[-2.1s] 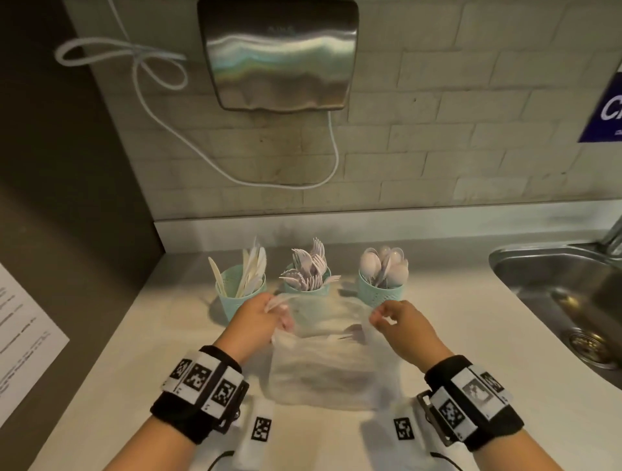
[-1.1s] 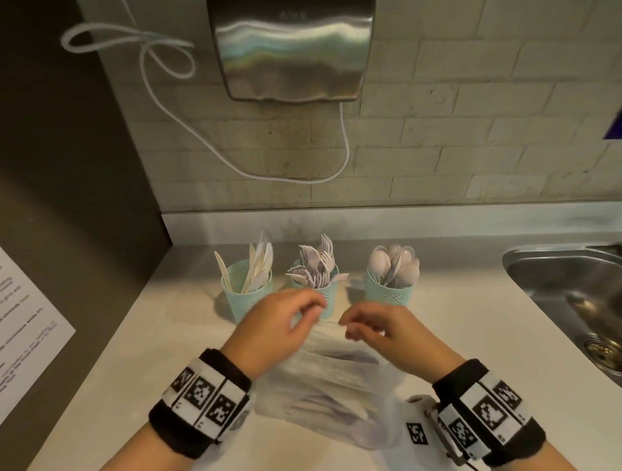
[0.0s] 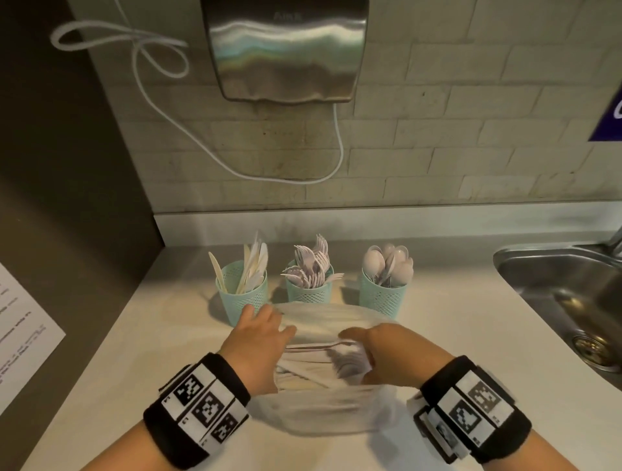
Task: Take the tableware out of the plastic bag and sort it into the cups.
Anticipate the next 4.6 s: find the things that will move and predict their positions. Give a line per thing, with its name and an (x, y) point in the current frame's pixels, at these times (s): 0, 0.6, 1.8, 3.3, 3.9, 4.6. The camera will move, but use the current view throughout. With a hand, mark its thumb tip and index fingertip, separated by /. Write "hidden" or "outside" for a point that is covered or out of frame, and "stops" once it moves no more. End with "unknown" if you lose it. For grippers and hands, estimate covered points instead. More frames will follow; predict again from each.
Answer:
translucent plastic bag: (324, 374) (330, 388) (344, 375) (354, 369) (356, 374) (347, 370)
bunch of white plastic forks and spoons: (321, 364) (321, 364) (349, 360) (343, 345) (344, 349) (332, 304)
left hand: (285, 373)/(299, 320) (288, 392)/(301, 335) (353, 365)/(342, 340) (330, 354)/(327, 338) (332, 364)/(326, 348) (332, 329)/(333, 311)
right hand: (353, 371)/(334, 327) (378, 394)/(364, 339) (372, 414)/(363, 316) (371, 391)/(374, 300) (379, 398)/(376, 309) (362, 384)/(367, 300)

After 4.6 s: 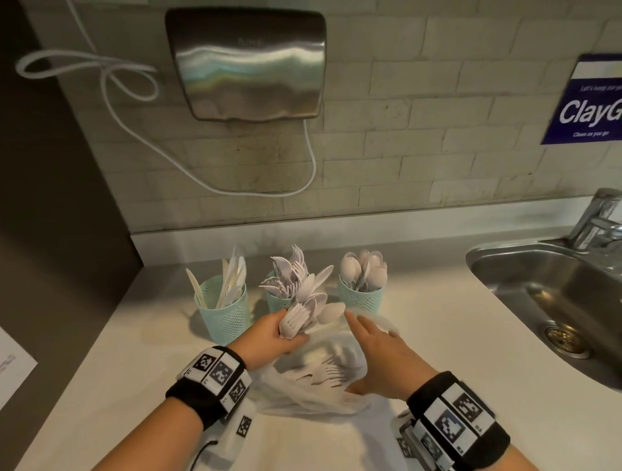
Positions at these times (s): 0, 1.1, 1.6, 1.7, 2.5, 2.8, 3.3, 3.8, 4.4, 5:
translucent plastic bag: (321, 374) (314, 350) stops
bunch of white plastic forks and spoons: (303, 311) (270, 297) (278, 294) (279, 297) (285, 303) (286, 301) (267, 297) (272, 297) (269, 296) (264, 285)
small bunch of white plastic spoons: hidden (309, 258) (318, 266) (325, 266) (335, 263) (350, 251) (363, 223) (356, 244) (358, 271) (358, 271)
left hand: (310, 336)/(311, 319) (303, 303)/(312, 302) (310, 302)/(321, 291) (314, 302)/(323, 292) (321, 307)/(323, 310) (322, 304)/(329, 300) (299, 296)/(303, 298) (302, 300)/(304, 305) (305, 300)/(303, 316) (311, 296)/(317, 309)
right hand: (342, 389)/(343, 305) (297, 271)/(287, 295) (306, 270)/(289, 288) (313, 270)/(295, 283) (332, 251)/(311, 258) (350, 239)/(339, 240) (342, 226)/(347, 226) (334, 252)/(341, 241) (336, 238)/(340, 229) (281, 284)/(270, 298)

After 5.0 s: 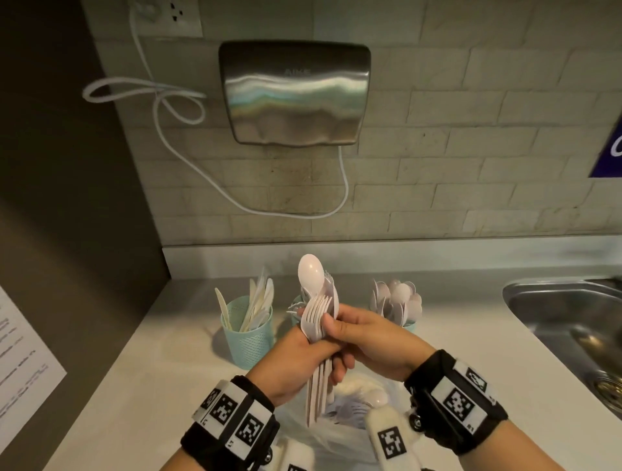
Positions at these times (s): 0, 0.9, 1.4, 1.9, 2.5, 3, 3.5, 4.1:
translucent plastic bag: (348, 413) (348, 413) (348, 413) (348, 413) (348, 413) (348, 413) (348, 413) (364, 436)
bunch of white plastic forks and spoons: (317, 332) (292, 314) (310, 262) (315, 270) (322, 317) stops
bunch of mixed plastic knives, forks and spoons: (352, 405) (352, 405) (352, 405) (352, 405) (352, 405) (352, 405) (352, 405) (367, 428)
few white plastic spoons: (315, 286) (397, 270) (400, 267) (391, 285) (395, 303) stops
left hand: (345, 330)/(351, 346) (307, 291)/(324, 305) (305, 265)/(310, 263) (317, 271)/(319, 273) (333, 280)/(310, 255) (346, 294)/(347, 284) (327, 449)/(321, 403) (343, 451)/(341, 409)
right hand: (317, 317)/(302, 329) (385, 262)/(386, 266) (387, 274)/(384, 259) (382, 286)/(383, 262) (379, 287)/(373, 268) (363, 285)/(359, 269) (369, 427)/(348, 430) (385, 461)/(371, 409)

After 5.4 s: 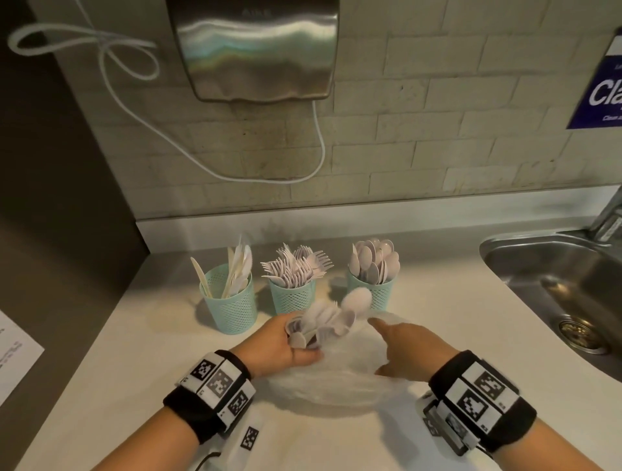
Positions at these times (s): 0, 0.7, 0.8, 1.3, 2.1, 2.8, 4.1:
translucent plastic bag: (338, 369) (315, 351) stops
bunch of mixed plastic knives, forks and spoons: (319, 325) (226, 261) (242, 276) (261, 301) (292, 300) (287, 303) (279, 297)
pair of white plastic spoons: (352, 307) (249, 225) (272, 233) (333, 255) (331, 263) (386, 224) (363, 257)
cream plastic knives: hidden (243, 290) (253, 300) (273, 324) (303, 328) (299, 330) (296, 326)
left hand: (325, 353)/(325, 333) (260, 261)/(262, 252) (276, 276)/(281, 264) (295, 298)/(295, 289) (322, 304)/(326, 285) (315, 303)/(313, 301) (314, 292)/(314, 287)
right hand: (372, 368)/(367, 316) (327, 318)/(329, 317) (311, 275)/(310, 290) (327, 258)/(317, 263) (310, 278)/(311, 289) (373, 234)/(364, 230) (348, 245)/(354, 233)

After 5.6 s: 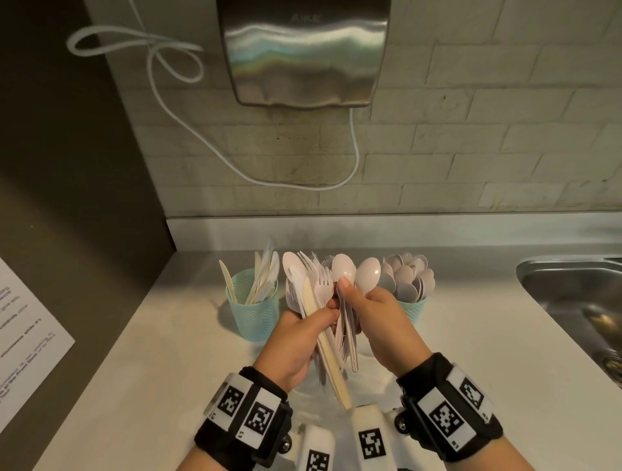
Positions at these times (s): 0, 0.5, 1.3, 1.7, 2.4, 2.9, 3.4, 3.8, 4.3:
bunch of mixed plastic knives, forks and spoons: (316, 311) (317, 311) (324, 316) (325, 320) (324, 303) (319, 314) (347, 387) (344, 398) (334, 302)
several white plastic spoons: (353, 291) (358, 296) (363, 286) (356, 283) (382, 260) (420, 266) (427, 292) (472, 268) (468, 236)
cream plastic knives: (327, 345) (329, 351) (332, 357) (336, 359) (345, 412) (354, 465) (354, 465) (351, 416) (347, 366)
left hand: (337, 311)/(342, 295) (342, 309)/(344, 295) (347, 326)/(352, 299) (352, 323)/(355, 322) (350, 289)/(353, 285) (351, 315)/(341, 323) (366, 413)/(343, 393) (343, 414)/(335, 403) (351, 306)/(358, 320)
right hand: (341, 279)/(329, 299) (343, 285)/(346, 290) (334, 282)/(335, 278) (330, 278)/(339, 286) (367, 239)/(346, 256) (407, 238)/(406, 255) (398, 283)/(396, 287) (450, 250)/(442, 254) (446, 218)/(441, 223)

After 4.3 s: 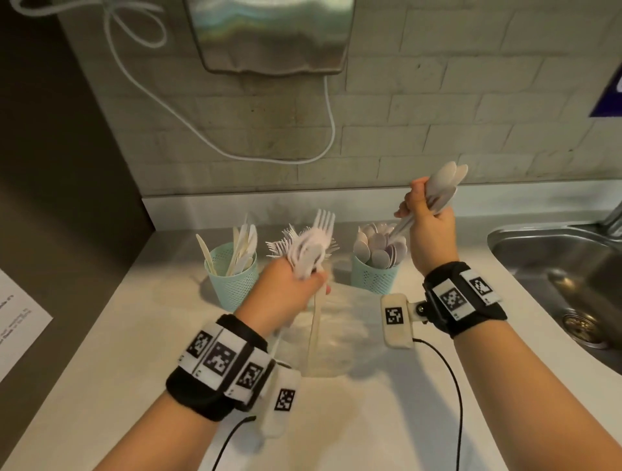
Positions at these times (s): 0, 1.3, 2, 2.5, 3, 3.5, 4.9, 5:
bunch of mixed plastic knives, forks and spoons: (307, 267) (266, 253) (208, 253) (162, 264) (188, 255) (187, 247) (248, 240) (266, 236)
several white plastic spoons: (432, 199) (378, 242) stops
cream plastic knives: (316, 320) (301, 281) (247, 276) (257, 205) (228, 243) (217, 236) stops
left hand: (323, 270)/(330, 283) (287, 231)/(294, 234) (228, 235)/(228, 247) (176, 238)/(190, 248) (195, 254)/(193, 251) (200, 263)/(199, 251) (233, 272)/(234, 241) (273, 271)/(266, 235)
right hand: (413, 184)/(409, 189) (283, 275)/(292, 286) (244, 295)/(257, 292) (257, 221)/(245, 218) (229, 236)/(227, 220) (171, 262)/(192, 270) (215, 248)/(217, 258) (240, 235)/(231, 240)

